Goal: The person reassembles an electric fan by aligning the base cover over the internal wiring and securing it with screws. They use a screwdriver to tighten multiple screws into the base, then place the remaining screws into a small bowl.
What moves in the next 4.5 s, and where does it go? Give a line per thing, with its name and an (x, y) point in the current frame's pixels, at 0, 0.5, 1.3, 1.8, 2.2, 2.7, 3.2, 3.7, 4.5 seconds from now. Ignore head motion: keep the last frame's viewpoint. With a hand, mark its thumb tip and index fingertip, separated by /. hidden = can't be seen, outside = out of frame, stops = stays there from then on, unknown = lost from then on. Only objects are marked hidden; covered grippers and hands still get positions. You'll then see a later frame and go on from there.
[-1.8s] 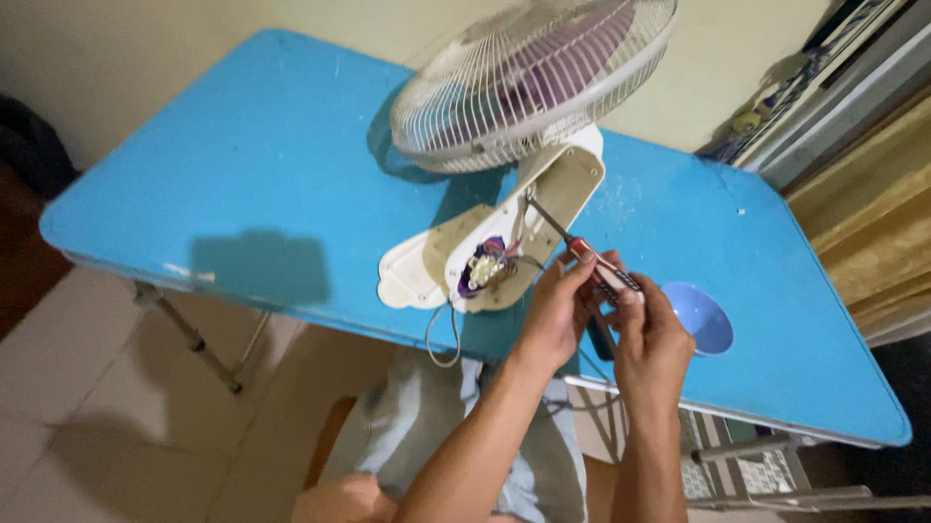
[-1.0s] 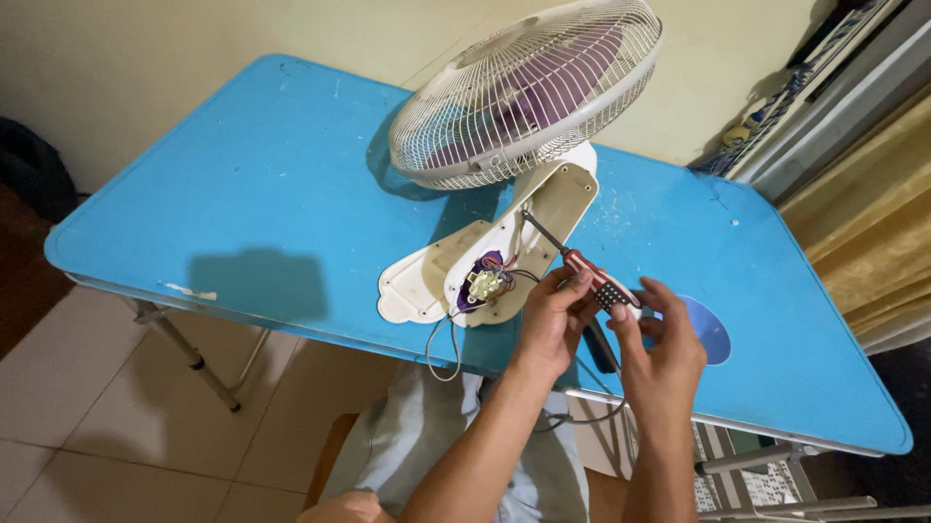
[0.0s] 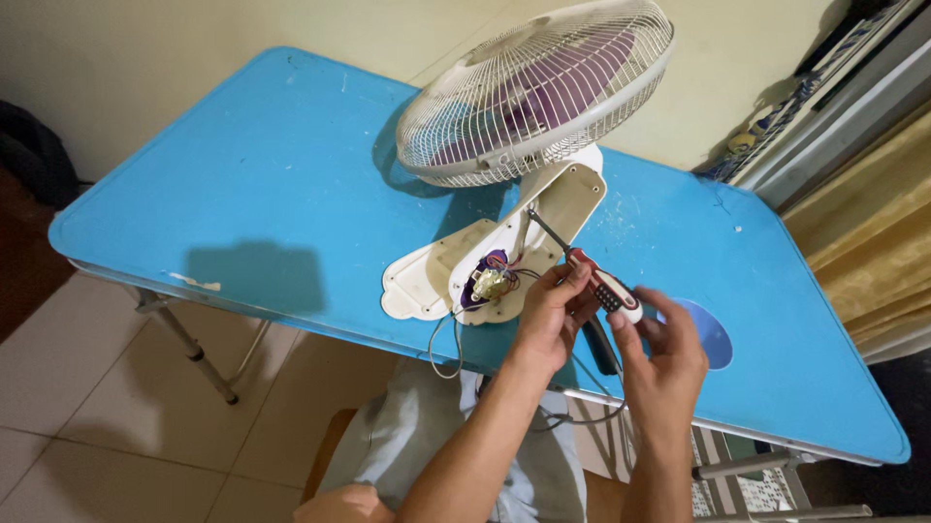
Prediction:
red, white and black flag-pattern screwdriver: (585, 267) (581, 265) (585, 266) (586, 235) (594, 256) (590, 270) (587, 308) (587, 321) (587, 324)
left hand: (583, 265)/(586, 265) (587, 264)/(590, 265) (492, 233)/(485, 206) (529, 267)/(515, 220) (538, 259)/(522, 215) (535, 255)/(524, 223) stops
right hand: (619, 314)/(640, 292) (605, 313)/(630, 281) (616, 279)/(621, 274) (609, 267)/(610, 242) (620, 276)/(628, 260) (614, 299)/(622, 282) (615, 336)/(620, 325) (607, 358)/(619, 339) (608, 357)/(618, 343)

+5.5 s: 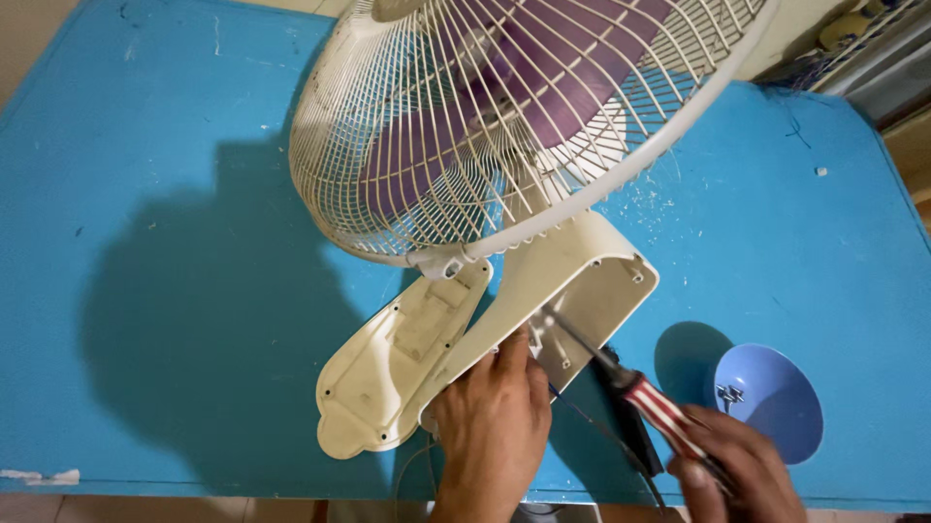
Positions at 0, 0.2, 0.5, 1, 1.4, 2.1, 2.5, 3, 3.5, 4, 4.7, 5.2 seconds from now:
red, white and black flag-pattern screwdriver: (643, 397) (679, 405) (679, 406) (649, 401) (632, 395) (621, 390) (625, 371) (625, 389) (673, 438) (651, 427) (640, 419) (712, 402)
white electric fan with purple blades: (521, 199) (520, 199) (520, 203) (532, 193) (530, 194) (530, 196) (527, 199) (537, 202) (538, 235) (530, 232) (533, 230) (521, 246)
left hand: (533, 365)/(519, 314) (534, 359)/(518, 314) (553, 400)/(551, 367) (545, 323)/(503, 277) (529, 305)/(506, 275) (525, 314)/(503, 274) (519, 312)/(499, 278) (525, 321)/(505, 286) (578, 439)/(568, 420) (560, 397)/(533, 361) (568, 380)/(568, 359) (568, 386)/(556, 336)
right hand: (692, 457)/(697, 429) (733, 466)/(736, 438) (730, 466)/(734, 440) (701, 455)/(708, 427) (685, 447)/(696, 427) (666, 443)/(677, 419) (667, 434)/(678, 405) (672, 439)/(682, 418) (691, 463)/(695, 437) (702, 468)/(704, 446) (693, 476)/(695, 446) (684, 435)/(692, 405)

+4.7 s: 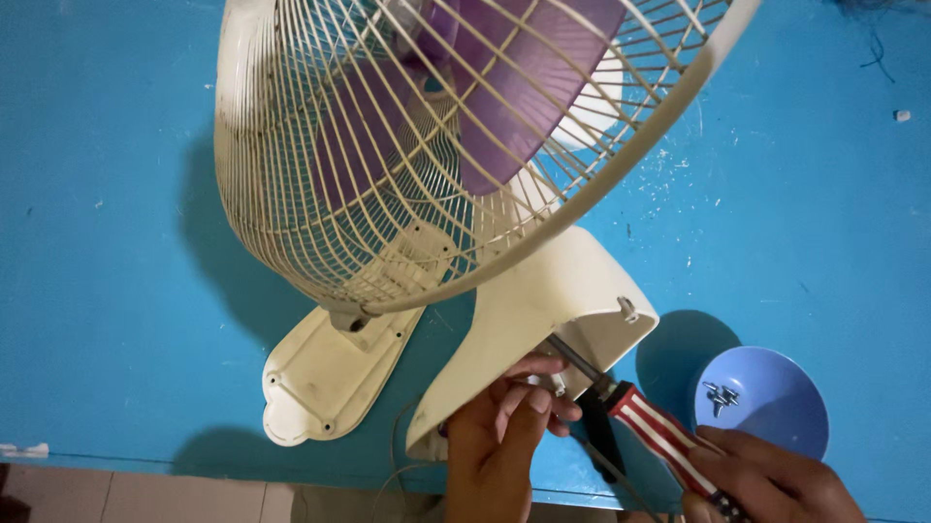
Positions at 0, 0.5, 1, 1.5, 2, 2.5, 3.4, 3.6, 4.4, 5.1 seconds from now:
red, white and black flag-pattern screwdriver: (636, 411) (712, 438) (693, 411) (625, 417) (600, 494) stops
white electric fan with purple blades: (492, 211) (463, 243) (455, 277) (486, 273) (476, 271) (487, 235) (493, 239) (493, 240) (495, 240) (536, 256)
left hand: (538, 389)/(545, 358) (533, 401)/(528, 335) (485, 475)/(466, 467) (467, 429)/(449, 404) (481, 430)/(464, 396) (487, 431)/(466, 402) (489, 428)/(467, 401) (486, 427)/(467, 403) (490, 428)/(469, 398) (529, 430)/(511, 396)
right hand: (688, 481)/(696, 447) (672, 464)/(688, 428) (705, 430)/(718, 411) (627, 416)/(626, 373) (622, 398)/(606, 380) (597, 331)/(573, 314) (587, 331)/(561, 312) (584, 325)/(562, 311) (582, 323)/(569, 317) (641, 304)/(607, 290)

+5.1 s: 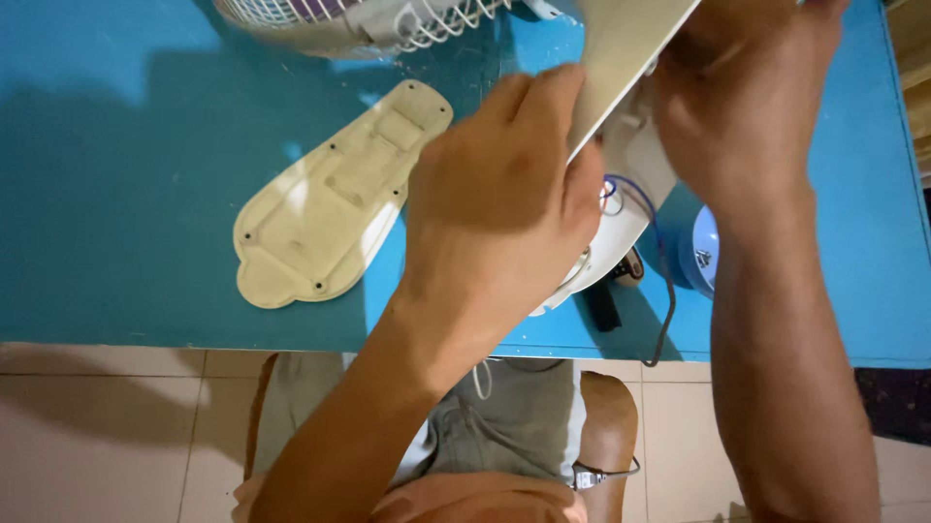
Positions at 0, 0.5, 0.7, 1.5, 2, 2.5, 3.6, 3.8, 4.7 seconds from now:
red, white and black flag-pattern screwdriver: (626, 266) (626, 266) (626, 266) (626, 266) (626, 266) (626, 266) (748, 328) (650, 295) (611, 254)
white electric fan with purple blades: (575, 15) outside outside outside outside (495, 8) outside outside outside
left hand: (581, 141)/(571, 87) (612, 92)/(588, 78) (612, 90)/(586, 76) (553, 159)/(545, 105) (496, 208)/(497, 155) (485, 203)/(486, 155) (519, 267)/(537, 236) (518, 270)/(538, 238) (514, 262)/(534, 228)
right hand: (672, 62)/(645, 36) (679, 25)/(657, 10) (677, 29)/(654, 9) (620, 73)/(602, 31) (557, 149)/(564, 118) (724, 199)/(733, 184) (804, 418)/(853, 375) (693, 386)/(735, 345) (645, 343)/(682, 302)

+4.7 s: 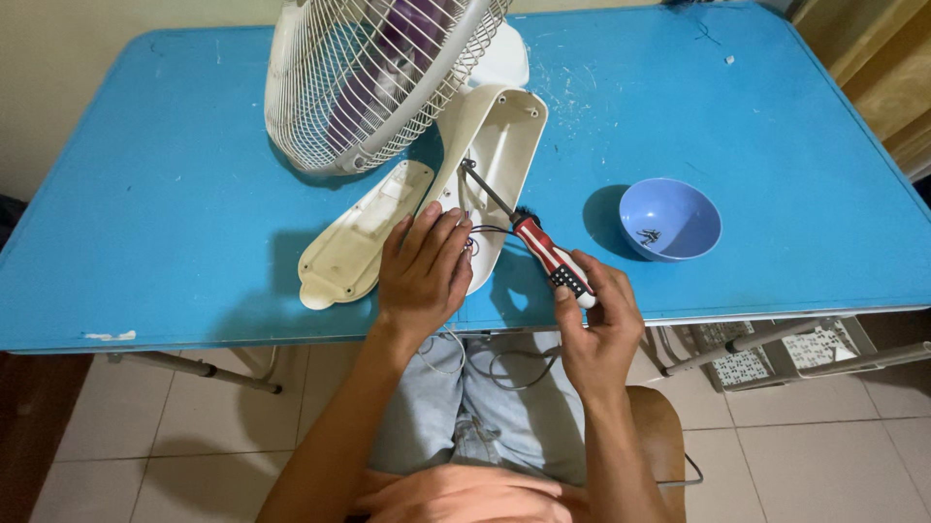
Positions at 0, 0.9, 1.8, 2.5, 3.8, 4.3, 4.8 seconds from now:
red, white and black flag-pattern screwdriver: (532, 235) (529, 233) (505, 229) (468, 229) (469, 209) (459, 206) (480, 205)
left hand: (465, 250)/(467, 222) (464, 249)/(464, 222) (490, 258)/(514, 242) (452, 219)/(488, 212) (502, 200)/(516, 192) (490, 201)/(504, 191) (492, 201)/(512, 192)
right hand: (564, 287)/(579, 253) (563, 284)/(576, 250) (534, 255)/(552, 231) (468, 289)/(492, 237) (510, 224)/(534, 196) (500, 254)/(542, 189) (522, 274)/(568, 222)

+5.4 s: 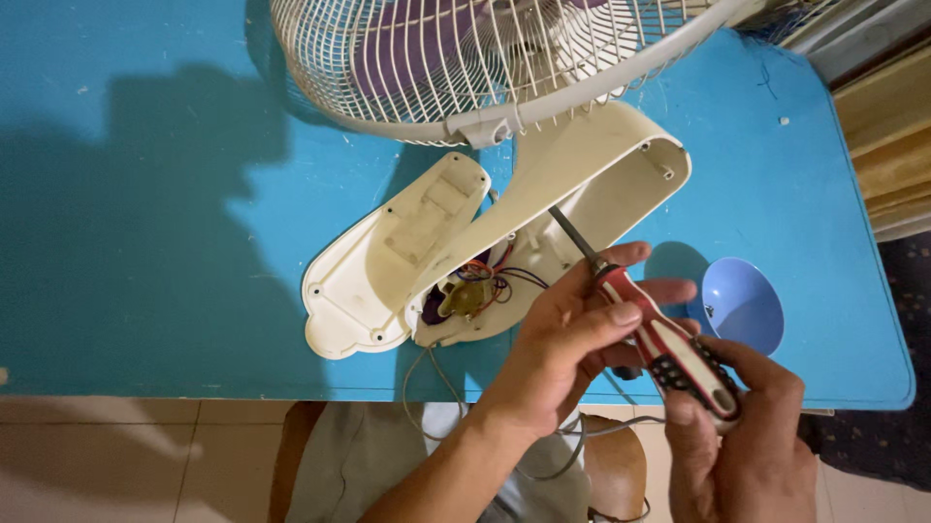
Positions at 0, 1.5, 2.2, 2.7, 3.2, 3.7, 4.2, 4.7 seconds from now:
red, white and black flag-pattern screwdriver: (627, 298) (607, 294) (610, 300) (615, 291) (593, 293) (585, 292) (588, 292) (586, 300)
left hand: (617, 311)/(628, 274) (610, 281)/(610, 273) (573, 278)/(605, 261) (583, 270)/(626, 262) (575, 271)/(611, 251) (573, 274)/(600, 260) (577, 279)/(607, 265) (571, 280)/(611, 258)
right hand: (680, 396)/(734, 351) (639, 389)/(701, 335) (635, 366)/(692, 332) (647, 373)/(704, 330) (619, 402)/(697, 345) (621, 364)/(695, 347) (625, 365)/(701, 334) (607, 384)/(677, 345)

